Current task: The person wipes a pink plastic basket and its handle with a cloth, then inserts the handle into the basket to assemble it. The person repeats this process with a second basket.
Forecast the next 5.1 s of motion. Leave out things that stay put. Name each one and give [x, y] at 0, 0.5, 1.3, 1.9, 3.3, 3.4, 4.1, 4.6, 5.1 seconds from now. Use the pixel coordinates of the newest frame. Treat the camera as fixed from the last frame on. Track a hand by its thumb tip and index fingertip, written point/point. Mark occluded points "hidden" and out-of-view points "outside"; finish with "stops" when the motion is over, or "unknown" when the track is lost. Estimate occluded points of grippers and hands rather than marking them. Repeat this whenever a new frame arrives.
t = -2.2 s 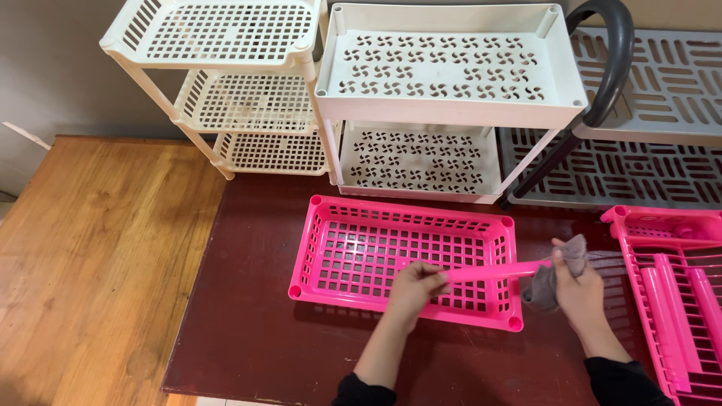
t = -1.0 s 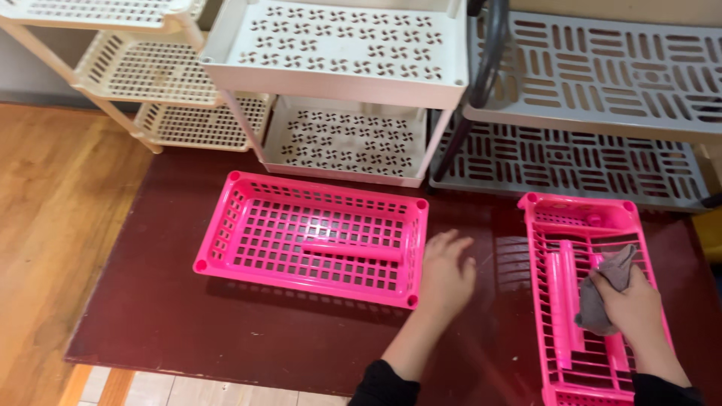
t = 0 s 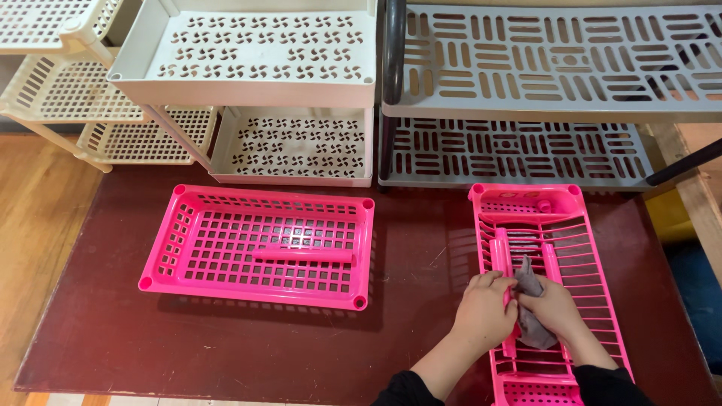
grey cloth: [531, 304] [549, 283] [557, 236] [568, 228] [565, 238] [572, 239] [561, 242] [550, 246] [566, 240]
pink plastic tube: [504, 282] [530, 253] [541, 276] [541, 275] [540, 273] [547, 279] [532, 272] stops
left hand: [514, 304]/[513, 282] [524, 309]/[515, 265] [542, 319]/[530, 278] [531, 326]/[527, 282] [529, 326]/[528, 284] [535, 329]/[529, 284] [521, 295]/[522, 275] [520, 281]/[514, 262] [506, 303]/[504, 277]
right hand: [517, 296]/[518, 280] [534, 275]/[531, 264] [551, 243]/[586, 220] [568, 222]/[565, 210] [572, 220]/[560, 215] [586, 215]/[566, 216] [577, 227]/[553, 226] [559, 227]/[548, 228] [580, 221]/[573, 219]

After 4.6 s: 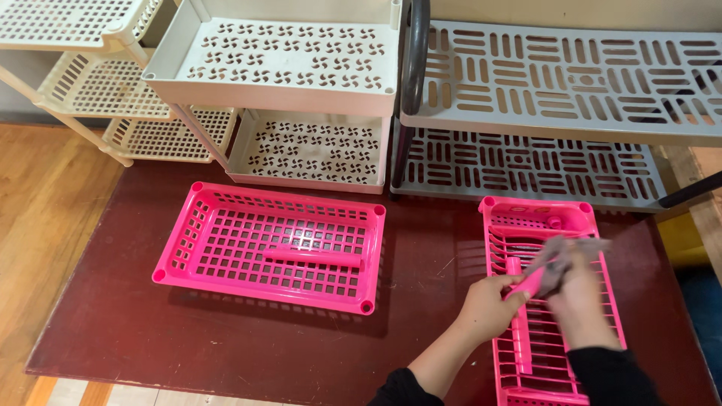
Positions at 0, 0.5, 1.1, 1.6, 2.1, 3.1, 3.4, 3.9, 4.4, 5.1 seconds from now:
grey cloth: [561, 262] [578, 257] [580, 259] [581, 263] [570, 262] [512, 274] [516, 249] [457, 251] [408, 274] [376, 295]
pink plastic tube: [536, 279] [538, 283] [546, 284] [548, 286] [543, 288] [502, 276] [484, 280] [442, 260] [406, 245] [334, 245]
left hand: [530, 293]/[524, 275] [514, 316]/[513, 289] [520, 306]/[517, 298] [523, 318]/[517, 299] [521, 314]/[518, 303] [498, 306]/[490, 297] [456, 308]/[456, 300] [414, 294]/[415, 282] [373, 270]/[365, 261] [323, 233]/[331, 227]
right hand: [571, 242]/[560, 243] [592, 238]/[585, 236] [594, 239]/[586, 239] [588, 243]/[581, 244] [575, 243]/[567, 242] [509, 250]/[503, 252] [527, 225]/[519, 227] [462, 230]/[458, 231] [403, 252]/[398, 249] [366, 270]/[363, 290]

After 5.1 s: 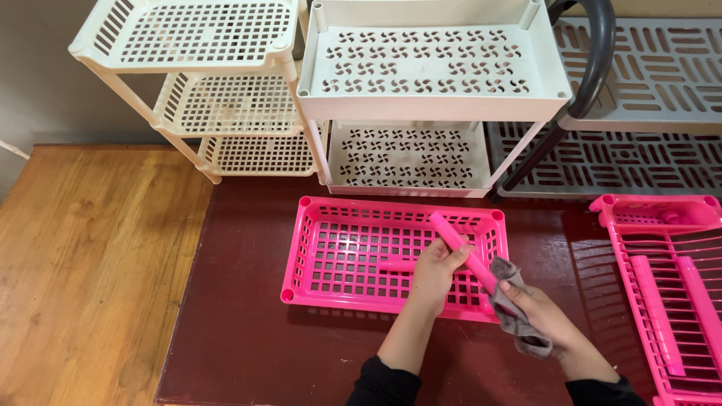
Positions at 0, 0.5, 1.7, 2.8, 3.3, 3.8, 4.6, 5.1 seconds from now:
grey cloth: [517, 307] [509, 304] [525, 272] [548, 253] [534, 256] [541, 255] [544, 251] [517, 253]
pink plastic tube: [468, 257] [482, 265] [490, 273] [541, 261] [527, 260] [527, 262] [515, 265] [457, 257]
left hand: [467, 245]/[468, 239] [488, 267]/[490, 258] [464, 263]/[452, 268] [505, 294]/[499, 294] [498, 293]/[485, 287] [495, 292]/[486, 289] [482, 294]/[473, 283] [411, 261]/[410, 256]
right hand: [504, 282]/[496, 302] [496, 271]/[488, 304] [526, 286]/[528, 262] [548, 243]/[541, 239] [525, 247]/[522, 243] [541, 245]/[531, 243] [537, 239]/[531, 237] [514, 237]/[520, 236]

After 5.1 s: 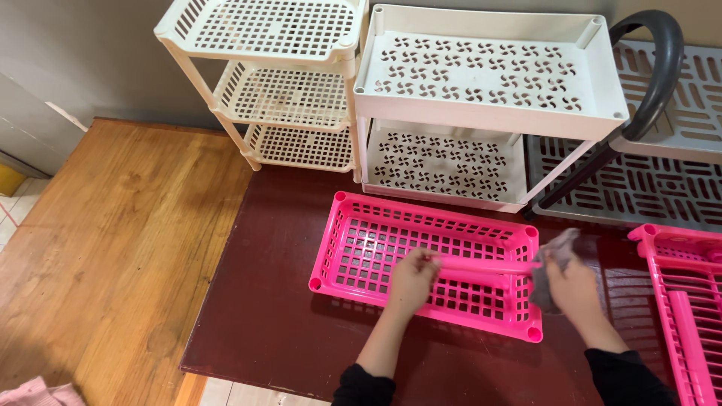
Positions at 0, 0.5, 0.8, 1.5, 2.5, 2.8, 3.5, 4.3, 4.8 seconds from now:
grey cloth: [551, 271] [580, 278] [677, 305] [687, 347] outside outside outside outside outside
pink plastic tube: [487, 266] [456, 259] [464, 270] stops
pink plastic tube: [692, 352] [692, 352] [695, 354] [702, 359] outside outside outside outside outside
left hand: [441, 264]/[440, 259] [412, 251]/[413, 247] [456, 259]/[447, 235] [685, 353]/[677, 323] outside outside/[721, 352] outside outside/[710, 357] outside/[718, 360]
right hand: [549, 254]/[555, 254] [581, 262]/[586, 257] [675, 289]/[675, 284] [678, 353]/[695, 325] outside outside outside outside outside

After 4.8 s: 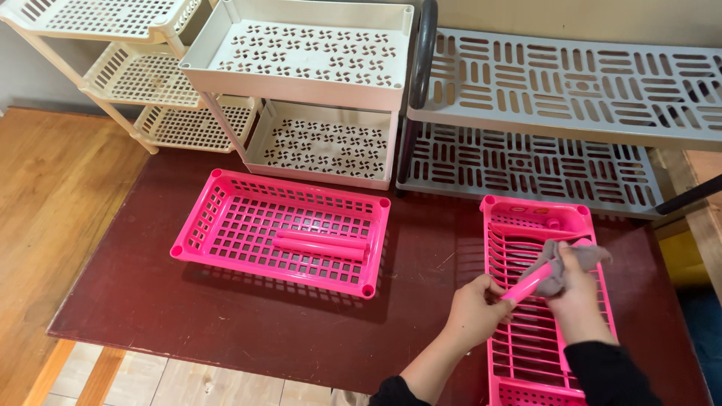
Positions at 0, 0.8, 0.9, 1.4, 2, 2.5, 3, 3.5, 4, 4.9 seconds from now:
grey cloth: [562, 266] [545, 280] [555, 276] [552, 273] [549, 272] [521, 267] [451, 271] [430, 272] [412, 261] [437, 244]
pink plastic tube: [544, 274] [533, 282] [536, 285] [531, 282] [520, 279] [477, 275] [432, 265] [410, 264] [401, 247] [375, 248]
left hand: [514, 301]/[506, 297] [503, 307]/[496, 305] [507, 308]/[499, 307] [497, 306]/[489, 308] [477, 303]/[469, 301] [432, 296]/[428, 285] [390, 284]/[387, 273] [367, 281]/[359, 275] [359, 273]/[349, 269] [323, 259]/[310, 257]
right hand: [558, 246]/[556, 245] [531, 262]/[526, 266] [549, 252]/[539, 257] [546, 249]/[541, 251] [546, 252]/[546, 249] [517, 250]/[511, 252] [441, 255]/[441, 251] [425, 255]/[425, 255] [413, 239]/[419, 236] [431, 229]/[431, 225]

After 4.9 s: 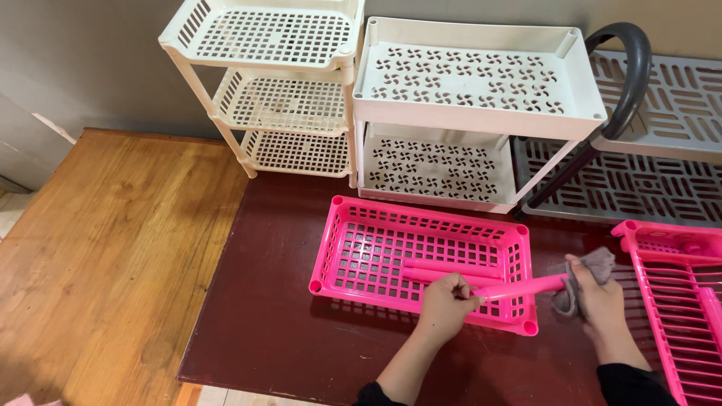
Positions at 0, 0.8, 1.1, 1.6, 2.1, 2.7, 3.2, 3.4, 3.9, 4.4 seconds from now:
grey cloth: [583, 280] [557, 297] [612, 309] outside [716, 342] [713, 341] outside outside outside outside
pink plastic tube: [528, 286] [451, 252] [460, 258] stops
pink plastic tube: [714, 321] [714, 321] [714, 321] [714, 321] outside outside outside outside outside outside
left hand: [480, 299]/[466, 298] [414, 247]/[407, 248] [462, 255]/[456, 242] [610, 314]/[602, 295] [706, 361]/[692, 334] [720, 374]/[686, 353] outside/[708, 364] [710, 369]/[696, 361] [716, 365]/[699, 355] outside/[721, 352]
right hand: [577, 264]/[569, 258] [552, 283]/[556, 276] [615, 291]/[616, 288] outside [710, 340]/[721, 324] [705, 338]/[693, 329] outside outside outside outside

